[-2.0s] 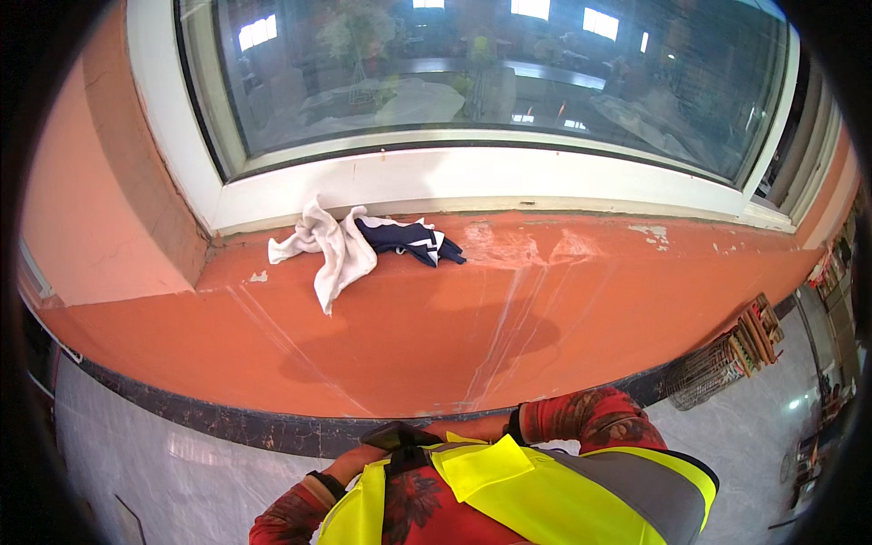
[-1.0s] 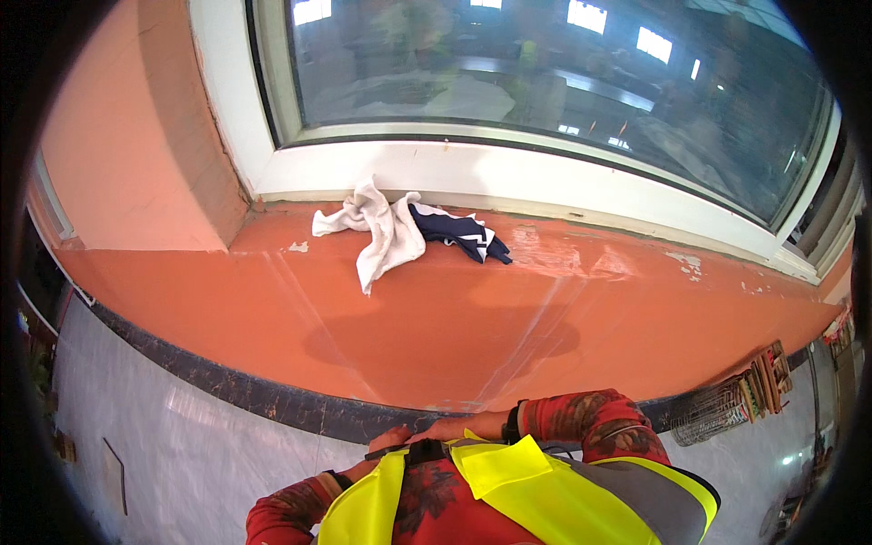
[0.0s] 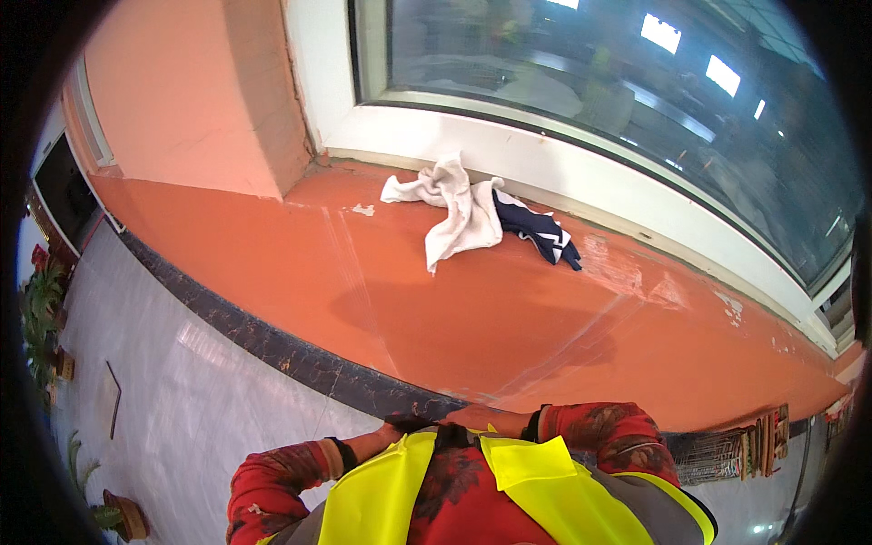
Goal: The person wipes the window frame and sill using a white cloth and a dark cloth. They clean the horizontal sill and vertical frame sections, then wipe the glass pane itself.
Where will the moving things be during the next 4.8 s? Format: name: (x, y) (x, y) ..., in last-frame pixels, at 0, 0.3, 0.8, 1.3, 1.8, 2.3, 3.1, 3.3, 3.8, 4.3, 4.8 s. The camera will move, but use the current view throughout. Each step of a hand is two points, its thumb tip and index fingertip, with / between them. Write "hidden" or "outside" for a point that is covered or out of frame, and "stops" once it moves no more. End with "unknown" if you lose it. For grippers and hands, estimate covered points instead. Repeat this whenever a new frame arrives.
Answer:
white cloth: (458, 207) (458, 207) (458, 207) (458, 207) (458, 207) (458, 207) (458, 207) (458, 207) (421, 207) (382, 110) (330, 11)
navy cloth with white trim: (538, 229) (538, 229) (538, 229) (538, 229) (538, 229) (538, 229) (538, 229) (538, 229) (537, 218) (470, 121) (387, 29)
left hand: (406, 440)/(412, 430) (394, 438)/(396, 432) (388, 443)/(391, 439) (389, 448)/(389, 447) (387, 449)/(388, 451) (394, 446)/(385, 449) (383, 460)/(391, 456) (353, 419)/(361, 416) (370, 214)/(371, 195) (371, 182)/(375, 181) (366, 193)/(370, 189)
right hand: (455, 433)/(435, 422) (468, 434)/(447, 429) (424, 431)/(389, 423) (401, 438)/(379, 436) (410, 447)/(394, 441) (423, 445)/(400, 445) (421, 427)/(417, 423) (475, 347)/(466, 333) (444, 227)/(420, 209) (427, 131)/(401, 118) outside

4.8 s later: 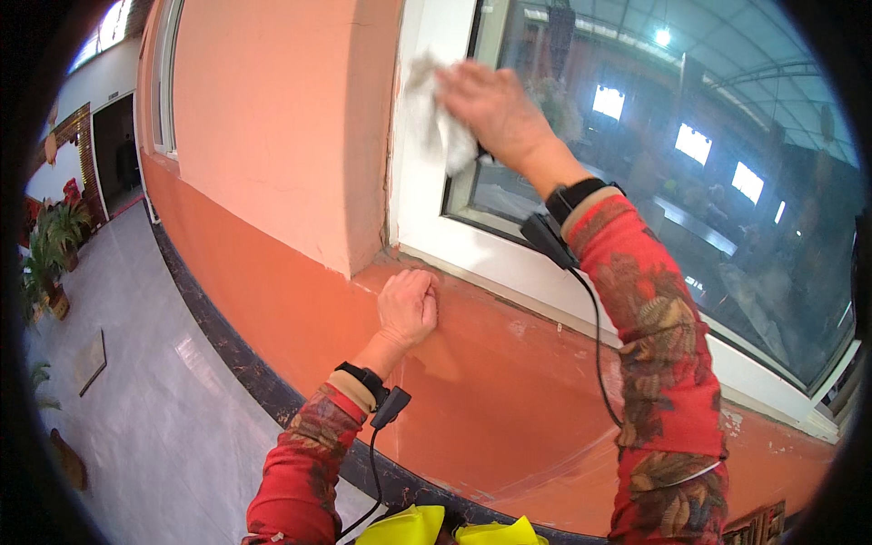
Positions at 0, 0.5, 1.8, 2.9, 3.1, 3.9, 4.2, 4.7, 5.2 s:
white cloth: (436, 116) (411, 57) (506, 119) (437, 234) (431, 206) (481, 254) (481, 251) (559, 289) (563, 280)
navy cloth with white trim: (481, 150) (455, 108) (568, 161) (490, 222) (590, 136) (613, 281) (619, 290) (688, 322) (685, 321)
left hand: (427, 292)/(432, 290) (403, 166)/(393, 118) (489, 159)/(533, 128) (419, 236)/(445, 196) (418, 203)/(420, 185) (457, 240)/(474, 236) (465, 238)/(484, 233) (541, 264)/(591, 271) (536, 257)/(586, 269)
right hand: (468, 110)/(455, 103) (437, 64)/(425, 52) (582, 181)/(546, 159) (514, 242)/(486, 227) (588, 161)/(570, 135) (623, 297)/(616, 278) (634, 304)/(625, 284) (693, 333)/(697, 312) (690, 332)/(696, 310)

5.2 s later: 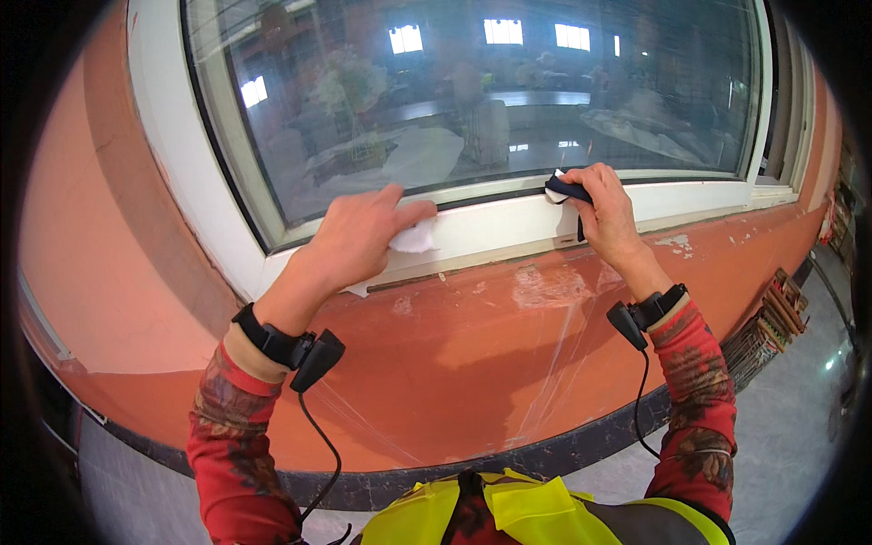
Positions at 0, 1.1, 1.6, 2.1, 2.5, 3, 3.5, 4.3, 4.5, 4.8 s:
white cloth: (410, 237) (301, 259) (301, 268) (321, 217) (316, 233) (312, 246) (314, 246) (229, 165) (265, 275) (278, 314)
navy cloth with white trim: (567, 189) (546, 171) (510, 101) (456, 73) (382, 44) (284, 24) outside (196, 101) (267, 249) (408, 228)
left hand: (372, 233)/(426, 211) (273, 264)/(283, 245) (288, 266)/(288, 251) (288, 228)/(298, 205) (292, 234)/(298, 214) (291, 242)/(294, 226) (295, 243)/(299, 228) (210, 182)/(203, 164) (255, 273)/(246, 260) (273, 311)/(266, 302)
right hand: (577, 198)/(568, 176) (555, 180)/(543, 164) (526, 115)/(504, 100) (502, 88)/(463, 73) (367, 112)/(332, 108) (318, 26)/(278, 28) outside (218, 91)/(198, 94) (281, 243)/(271, 246) (425, 228)/(410, 227)

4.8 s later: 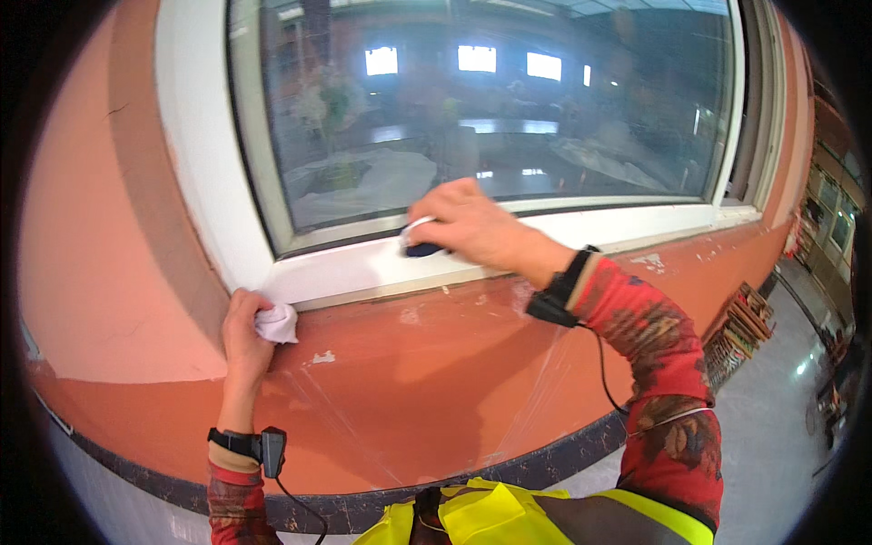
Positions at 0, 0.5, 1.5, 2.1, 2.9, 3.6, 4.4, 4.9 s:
white cloth: (277, 323) (277, 326) (291, 324) (255, 458) (232, 475) (370, 252) (472, 255) (520, 253)
navy cloth with white trim: (421, 240) (606, 209) (290, 272) (427, 251) (396, 225) (512, 215) (574, 246) (641, 244)
left hand: (270, 319)/(265, 309) (268, 326)/(267, 316) (274, 330)/(278, 312) (257, 449)/(247, 441) (228, 464)/(223, 456) (344, 247)/(359, 230) (451, 241)/(468, 233) (506, 250)/(511, 240)
right hand: (437, 240)/(423, 239) (599, 218)/(606, 202) (325, 289)/(309, 280) (443, 247)/(428, 231) (412, 241)/(392, 218) (527, 238)/(520, 215) (586, 254)/(579, 240) (638, 245)/(652, 240)

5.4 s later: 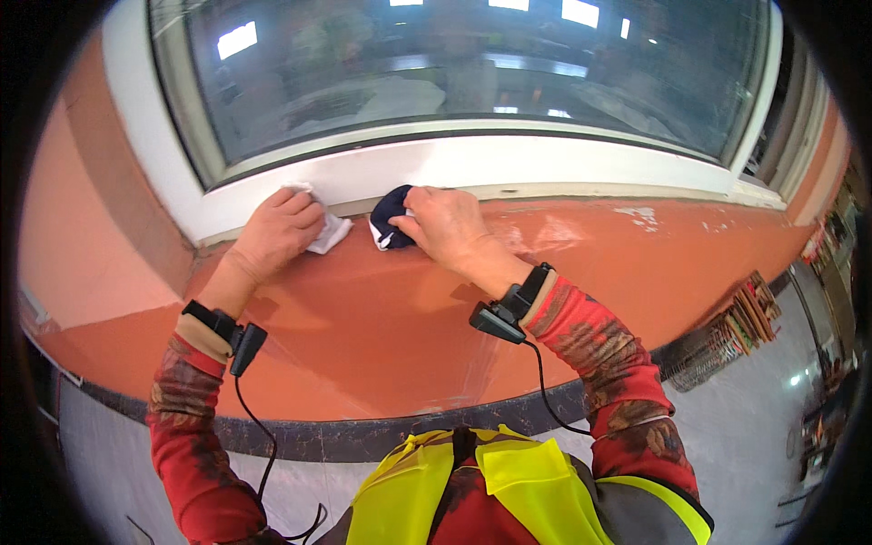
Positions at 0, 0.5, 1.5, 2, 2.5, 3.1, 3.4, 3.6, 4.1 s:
white cloth: (324, 228) (263, 239) (609, 156) (603, 170) (600, 170) (594, 178) (614, 177) (630, 169) (700, 166)
navy cloth with white trim: (392, 218) (495, 206) (647, 195) (654, 193) (679, 200) (724, 206) (696, 186) (700, 184) (715, 181)
left hand: (306, 235)/(316, 222) (249, 256)/(258, 236) (592, 171)/(602, 166) (577, 162)/(604, 158) (582, 170)/(604, 163) (576, 179)/(599, 167) (598, 180)/(620, 167) (615, 177)/(635, 163) (688, 178)/(700, 169)
right hand: (397, 222)/(418, 208) (504, 208)/(522, 197) (660, 198)/(670, 196) (663, 195)/(669, 196) (690, 200)/(694, 201) (731, 209)/(737, 198) (699, 190)/(707, 166) (702, 191)/(706, 167) (717, 170)/(713, 158)

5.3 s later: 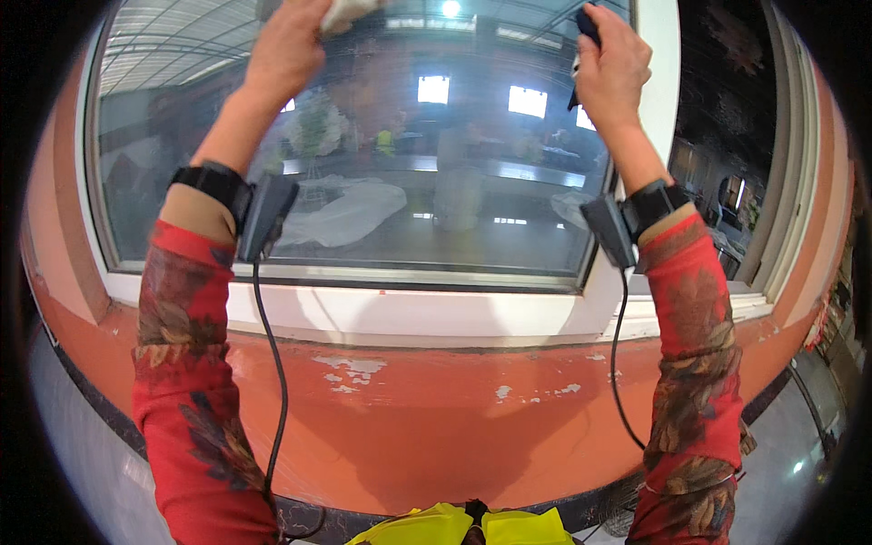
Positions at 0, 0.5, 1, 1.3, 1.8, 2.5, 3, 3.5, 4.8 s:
white cloth: (347, 11) (261, 119) (301, 274) (131, 156) (290, 301) (566, 324) (553, 326) (543, 329) (553, 330)
navy cloth with white trim: (583, 48) (444, 91) (345, 271) outside (320, 285) (617, 101) (602, 317) (588, 336) (682, 320)
left hand: (324, 29)/outside (232, 142)/(249, 99) (269, 270)/(298, 246) (143, 180)/(134, 146) (293, 322)/(287, 281) (541, 324)/(583, 314) (527, 332)/(562, 325) (519, 335)/(558, 326) (533, 342)/(565, 332)
right hand: (581, 48)/(568, 16) (502, 114)/(456, 104) (392, 261)/(353, 261) (428, 16)/outside (362, 309)/(333, 296) (624, 150)/(615, 121) (617, 344)/(607, 320) (594, 352)/(599, 306) (685, 324)/(679, 312)

